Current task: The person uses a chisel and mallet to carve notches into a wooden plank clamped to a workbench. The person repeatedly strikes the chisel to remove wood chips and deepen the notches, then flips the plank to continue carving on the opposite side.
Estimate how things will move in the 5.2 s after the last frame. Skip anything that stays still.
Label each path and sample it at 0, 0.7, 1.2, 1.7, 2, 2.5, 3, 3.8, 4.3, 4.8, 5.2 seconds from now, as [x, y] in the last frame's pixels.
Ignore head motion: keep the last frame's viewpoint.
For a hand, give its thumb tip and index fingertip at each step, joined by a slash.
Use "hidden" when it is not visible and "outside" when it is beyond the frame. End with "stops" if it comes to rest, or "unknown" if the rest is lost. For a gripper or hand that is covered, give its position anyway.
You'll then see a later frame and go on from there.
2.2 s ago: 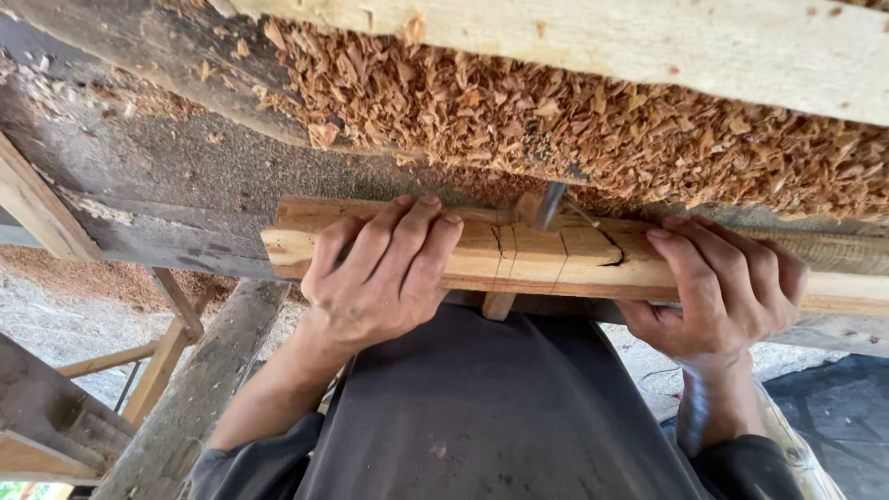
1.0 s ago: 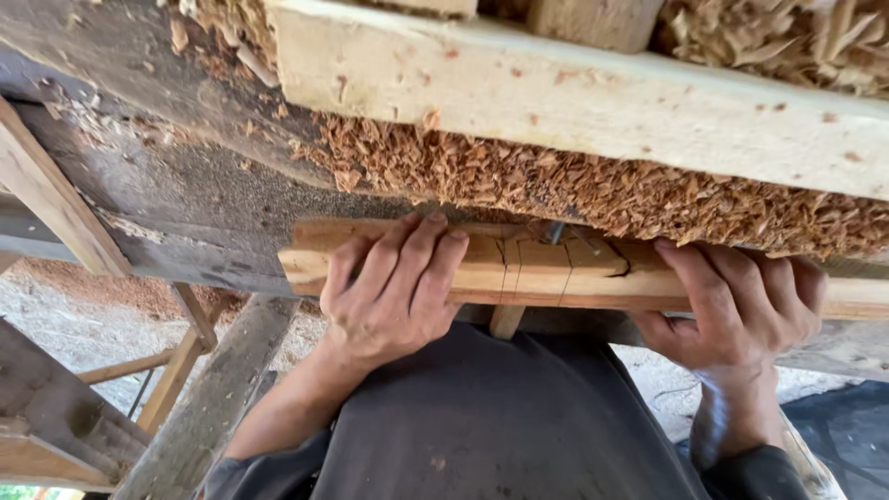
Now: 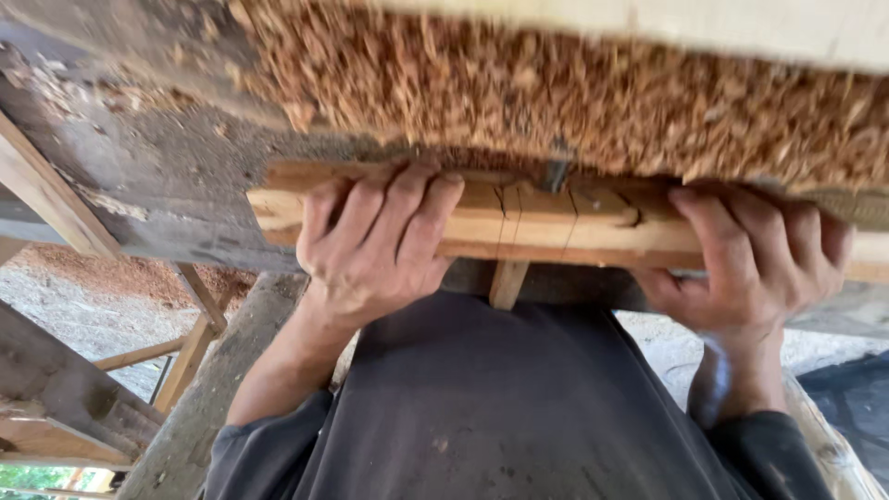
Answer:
long wooden plank with mortise slots: [572, 222] [575, 254] [585, 254] [582, 251] [581, 253] [585, 250] [589, 252] [578, 256] [578, 260] [577, 253] [585, 261]
left hand: [445, 200]/[452, 168] [442, 241]/[459, 213] [446, 241]/[465, 207] [447, 239]/[464, 206] [445, 231]/[463, 201] [448, 222]/[464, 195] [446, 233]/[459, 199] [459, 244]/[460, 222] [460, 239]/[463, 214] [463, 232]/[467, 206] [458, 233]/[468, 208]
right hand: [631, 250]/[687, 196] [645, 263]/[679, 232] [649, 264]/[676, 234] [650, 262]/[680, 233] [658, 265]/[678, 233] [656, 268]/[689, 233] [654, 275]/[709, 230] [648, 284]/[691, 238] [657, 273]/[688, 237] [661, 272]/[695, 238] [672, 283]/[711, 247]

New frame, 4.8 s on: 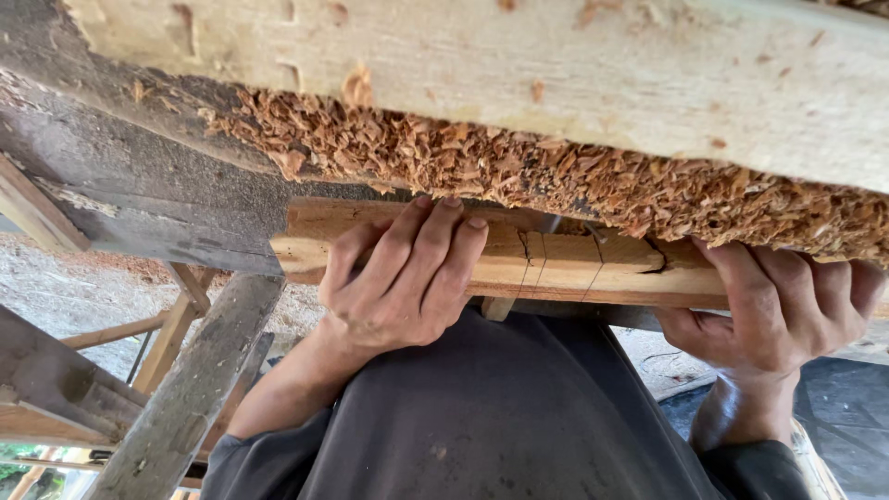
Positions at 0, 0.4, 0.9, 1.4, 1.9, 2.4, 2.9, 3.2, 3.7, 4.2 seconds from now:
long wooden plank with mortise slots: [586, 267] [593, 274] [589, 276] [576, 275] [596, 261] [578, 261] [563, 254] [559, 267] stops
left hand: [463, 245]/[469, 218] [457, 245]/[469, 219] [450, 250]/[462, 215] [427, 248]/[447, 210] [445, 239]/[466, 208] [436, 249]/[432, 205] [412, 239]/[433, 201] [413, 243]/[428, 208] [416, 240]/[430, 218] [424, 238]/[431, 212]
right hand: [671, 284]/[711, 249] [681, 294]/[726, 258] [650, 281]/[710, 240] [619, 285]/[681, 239] [646, 283]/[711, 240] [615, 277]/[676, 236] [604, 277]/[660, 244] [606, 282]/[662, 247] [624, 276]/[671, 246] [644, 278]/[685, 250]

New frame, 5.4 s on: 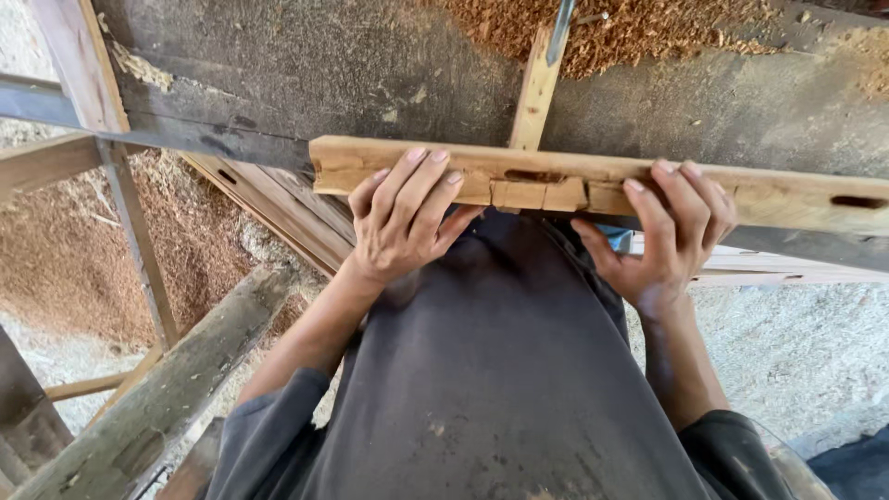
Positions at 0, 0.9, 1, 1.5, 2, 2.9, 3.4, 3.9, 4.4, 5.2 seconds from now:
long wooden plank with mortise slots: [597, 185] [728, 200] [733, 202] [740, 259] [874, 236] [361, 126] [337, 110] [343, 116] [301, 115] [427, 136]
left hand: [469, 198]/[446, 173] [499, 203]/[470, 120] [494, 212]/[463, 134] [504, 234]/[490, 233] [595, 253]/[588, 195] [554, 194]/[543, 166] [521, 169]/[518, 138] [517, 151]/[521, 124] [459, 198]/[430, 95] [408, 159]/[396, 138]
right hand: [576, 214]/[631, 181] [655, 269]/[673, 245] [707, 259]/[706, 219] [881, 311]/[864, 211] outside [609, 223]/[649, 178] [605, 200]/[642, 143] [600, 191]/[635, 131] [735, 203]/[705, 184] [827, 210]/[735, 191]

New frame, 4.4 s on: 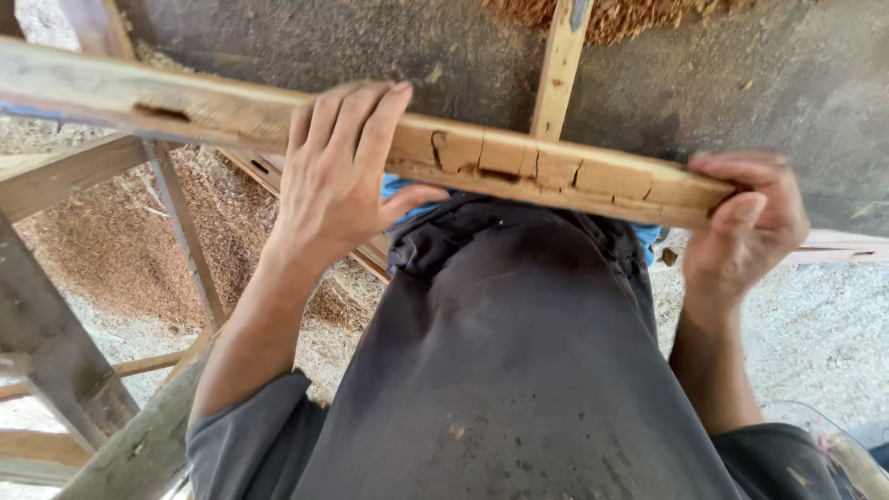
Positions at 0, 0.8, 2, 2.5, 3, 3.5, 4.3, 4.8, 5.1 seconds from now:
long wooden plank with mortise slots: [271, 119] [407, 132] [290, 66] [292, 50] [287, 46] [283, 48] [274, 46] [285, 77] [289, 73]
left hand: [440, 196]/[401, 92] [392, 156]/[378, 136] [408, 98]/[422, 53] [408, 75]/[426, 44] [407, 68]/[424, 34] [406, 67]/[421, 38] [412, 66]/[420, 20] [409, 102]/[424, 54] [407, 90]/[425, 51]
right hand: [737, 195]/[709, 173] [847, 200]/[744, 179] [588, 143]/[641, 90] [590, 126]/[641, 80] [593, 125]/[645, 79] [589, 119]/[646, 66] [592, 131]/[650, 78] [598, 137]/[646, 89] [602, 146]/[650, 98]

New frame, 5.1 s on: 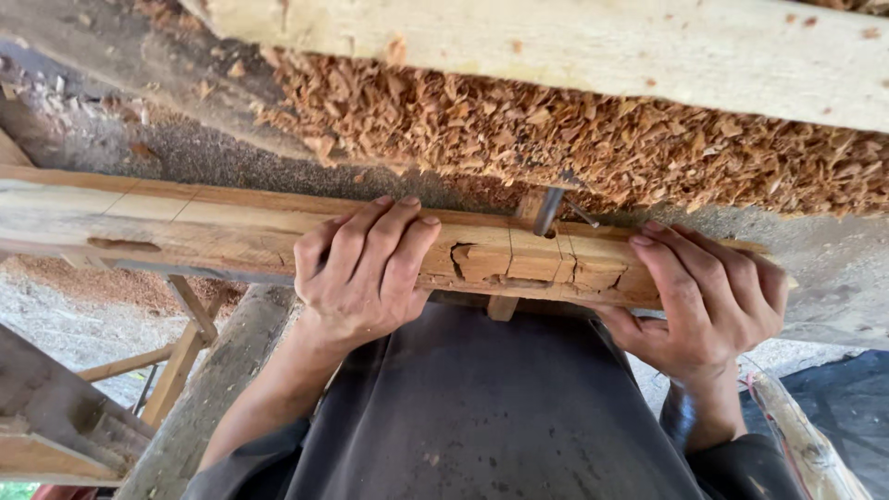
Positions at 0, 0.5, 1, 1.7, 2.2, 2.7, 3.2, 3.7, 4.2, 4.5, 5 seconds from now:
long wooden plank with mortise slots: [269, 232] [254, 201] [279, 246] [277, 228] [273, 233] [287, 246] [286, 241] [287, 235] [270, 228] [292, 256] [297, 241]
left hand: [402, 242]/[422, 214] [418, 216]/[418, 184] [411, 246]/[426, 213] [407, 237]/[425, 203] [416, 239]/[429, 203] [416, 256]/[435, 233] [422, 241]/[440, 221] [413, 241]/[433, 214] [420, 232]/[433, 201] [420, 254]/[433, 233] [422, 248]/[438, 225]
right hand: [594, 290]/[645, 246] [592, 272]/[659, 214] [601, 290]/[652, 239] [603, 275]/[659, 232] [607, 278]/[670, 222] [607, 298]/[658, 263] [613, 290]/[659, 254] [620, 288]/[670, 244] [605, 282]/[668, 222] [623, 296]/[665, 256] [622, 294]/[667, 257]

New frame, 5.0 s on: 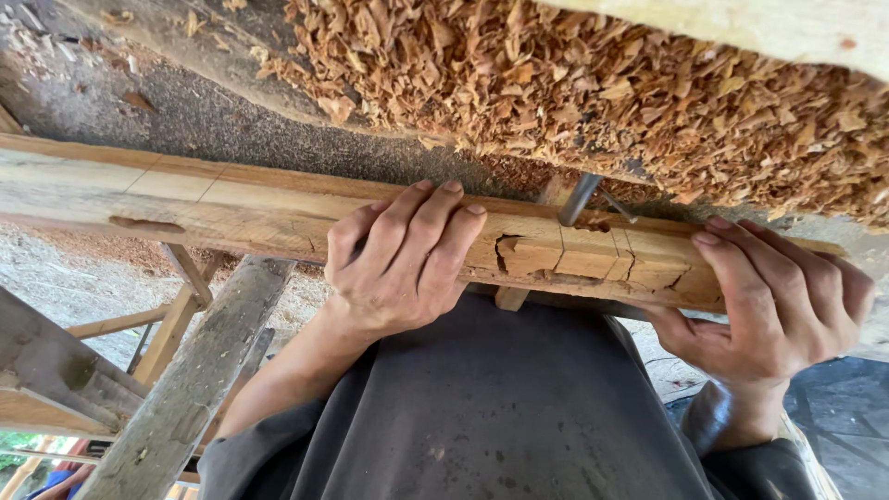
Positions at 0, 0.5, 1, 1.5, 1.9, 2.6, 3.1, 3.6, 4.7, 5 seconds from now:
long wooden plank with mortise slots: [303, 217] [302, 218] [307, 212] [289, 235] [278, 205] [285, 192] [274, 237] [322, 264] [429, 205] [445, 242]
left hand: [445, 227]/[466, 203] [444, 226]/[469, 200] [441, 222]/[464, 190] [446, 230]/[469, 182] [440, 232]/[458, 187] [427, 210]/[450, 171] [428, 231]/[450, 195] [467, 267]/[477, 264] [351, 262]/[259, 241] [373, 239]/[354, 211]
right hand: [653, 284]/[705, 246] [651, 285]/[708, 244] [667, 275]/[736, 223] [648, 268]/[725, 215] [629, 275]/[698, 225] [637, 267]/[720, 213] [604, 274]/[678, 217] [597, 326]/[677, 301] [788, 279]/[799, 271] unknown

